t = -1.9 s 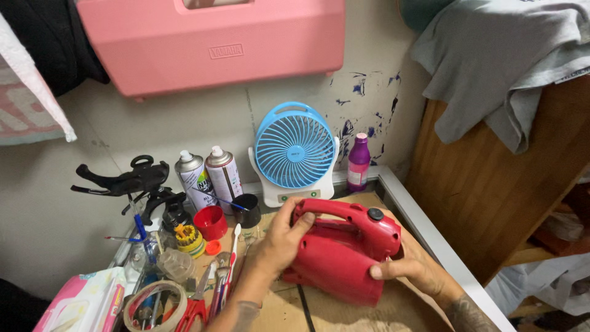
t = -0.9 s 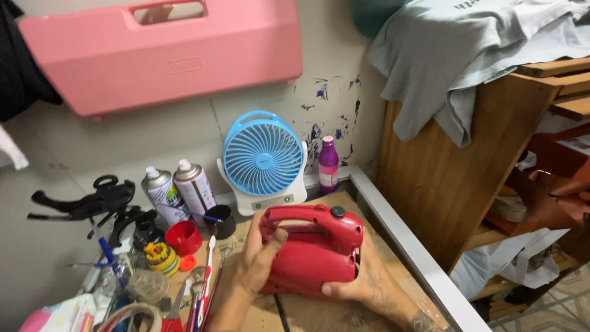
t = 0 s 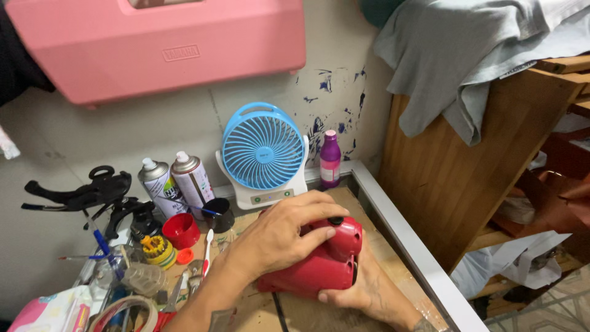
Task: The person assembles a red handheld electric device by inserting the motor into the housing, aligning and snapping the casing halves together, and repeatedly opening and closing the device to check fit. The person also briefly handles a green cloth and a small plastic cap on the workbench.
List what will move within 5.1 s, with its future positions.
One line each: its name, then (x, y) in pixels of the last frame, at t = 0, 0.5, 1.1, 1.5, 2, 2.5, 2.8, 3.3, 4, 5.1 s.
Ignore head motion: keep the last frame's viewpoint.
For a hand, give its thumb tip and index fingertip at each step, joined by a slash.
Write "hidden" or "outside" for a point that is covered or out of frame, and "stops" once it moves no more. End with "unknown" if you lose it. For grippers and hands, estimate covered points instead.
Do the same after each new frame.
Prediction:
left hand: (328, 233)/(338, 215) (329, 229)/(335, 214) (332, 221)/(336, 209) (306, 224)/(309, 210) (301, 230)/(304, 213) (303, 230)/(306, 213) (318, 224)/(319, 204) (337, 218)/(340, 206) (334, 230)/(333, 208) (336, 217)/(339, 211)
right hand: (323, 296)/(331, 221) (323, 294)/(333, 220) (324, 296)/(337, 220) (326, 292)/(332, 219) (329, 273)/(351, 194) (323, 236)/(336, 214) (322, 235)/(337, 214) (320, 239)/(336, 214) stops

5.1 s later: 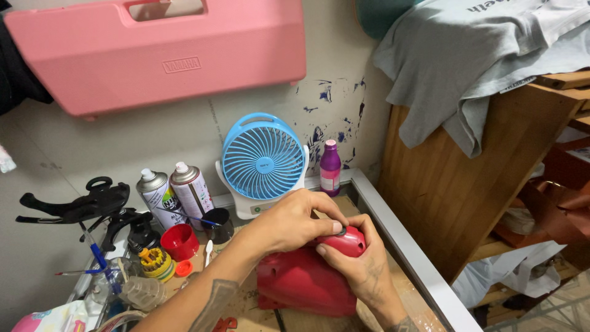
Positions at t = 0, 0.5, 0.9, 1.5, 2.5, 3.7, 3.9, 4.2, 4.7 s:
red handheld vacuum body: (307, 272) (307, 266) (308, 261) (306, 259) (311, 248) (323, 269) (324, 267) (333, 262) (334, 258)
left hand: (340, 229)/(342, 222) (282, 239)/(288, 206) (280, 303)/(277, 234) (280, 300)/(270, 240) (289, 270)/(278, 243) (296, 312)/(282, 254) (298, 313)/(275, 248) (179, 313)/(179, 302) outside
right hand: (320, 248)/(336, 226) (323, 241)/(337, 221) (324, 226)/(332, 216) (325, 237)/(320, 222) (343, 233)/(332, 234) (353, 288)/(342, 237) (356, 286)/(345, 236) (362, 283)/(349, 236) (363, 280)/(353, 234)

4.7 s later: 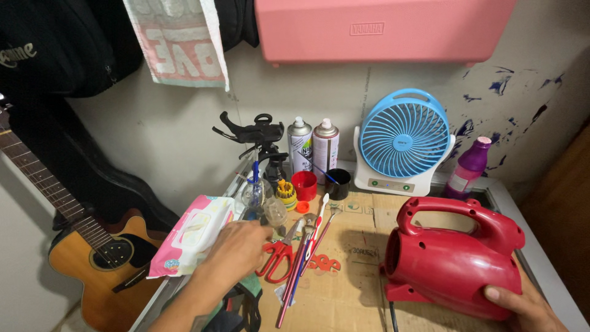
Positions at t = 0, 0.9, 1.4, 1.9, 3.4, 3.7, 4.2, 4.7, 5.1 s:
left hand: (259, 250)/(267, 240) (270, 231)/(272, 229) (400, 227)/(400, 211) (433, 238)/(437, 235) (275, 228)/(282, 228) (275, 233)/(276, 235) (284, 233)/(280, 234) (280, 228)/(285, 223) (284, 228)/(289, 225)

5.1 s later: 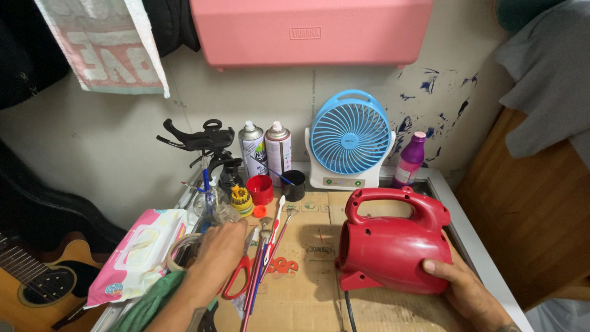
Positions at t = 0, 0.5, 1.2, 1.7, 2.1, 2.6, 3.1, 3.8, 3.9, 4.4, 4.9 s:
green cloth: (150, 304) (150, 304) (150, 304) (150, 304) (150, 304) (150, 304) outside outside outside outside outside
left hand: (236, 235)/(241, 232) (235, 241)/(246, 234) (354, 202)/(358, 185) (352, 204)/(352, 179) (350, 206)/(346, 191) (222, 261)/(228, 253) (161, 311)/(174, 273) (54, 267)/(77, 253) (103, 296)/(111, 273) (197, 244)/(192, 236) (229, 275)/(232, 266)

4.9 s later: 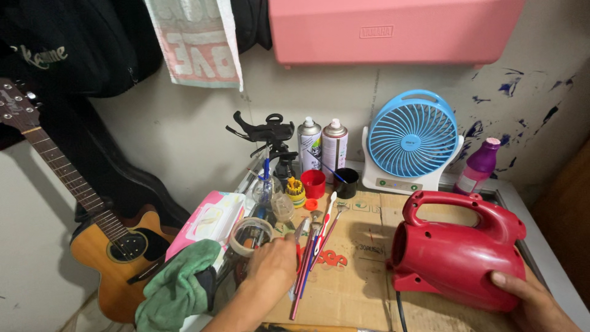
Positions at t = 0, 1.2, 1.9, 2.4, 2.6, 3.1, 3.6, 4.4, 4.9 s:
red handheld vacuum body: (459, 250) (461, 251) (456, 244) (454, 241) (453, 242) (451, 239) (449, 240) (445, 232) (454, 233)
red-handled scissors: (297, 247) (426, 267) stops
left hand: (286, 257)/(288, 250) (279, 236)/(283, 237) (393, 252)/(398, 244) (413, 261)/(426, 261) (414, 258)/(422, 261) (411, 253)/(417, 256) (392, 236)/(388, 229) (421, 227)/(413, 229) (431, 203)/(424, 218)
right hand: (494, 274)/(489, 244) (492, 271)/(492, 244) (494, 256)/(477, 236) (490, 246)/(472, 234) (489, 244)/(470, 238) (487, 237)/(466, 240) (488, 235)/(467, 239) (478, 215)/(462, 222) (495, 211)/(471, 220)

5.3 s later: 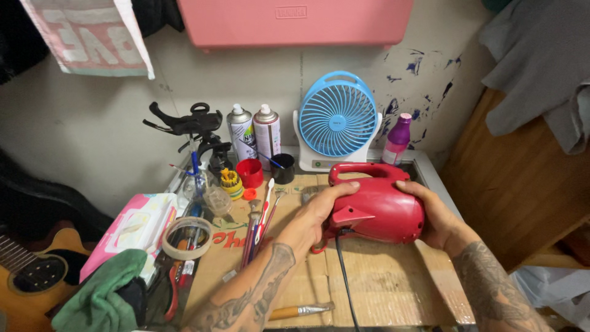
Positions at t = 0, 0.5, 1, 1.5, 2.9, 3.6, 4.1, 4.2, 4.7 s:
red handheld vacuum body: (375, 204) (372, 208) (373, 208) (374, 212) (383, 214) (375, 216) (397, 227) (403, 227) (405, 210)
left hand: (355, 186)/(359, 194) (351, 183)/(359, 201) (350, 184)/(356, 195) (354, 192)/(359, 198) (365, 206)/(361, 205) (361, 200)/(364, 209) (388, 251)/(364, 204) (389, 255)/(367, 204) (404, 208)/(363, 191)
right hand: (403, 183)/(389, 190) (396, 172)/(386, 190) (416, 180)/(387, 188) (398, 204)/(393, 191) (414, 203)/(398, 206) (400, 189)/(389, 198) (431, 243)/(423, 205) (435, 248)/(422, 212) (444, 201)/(420, 204)

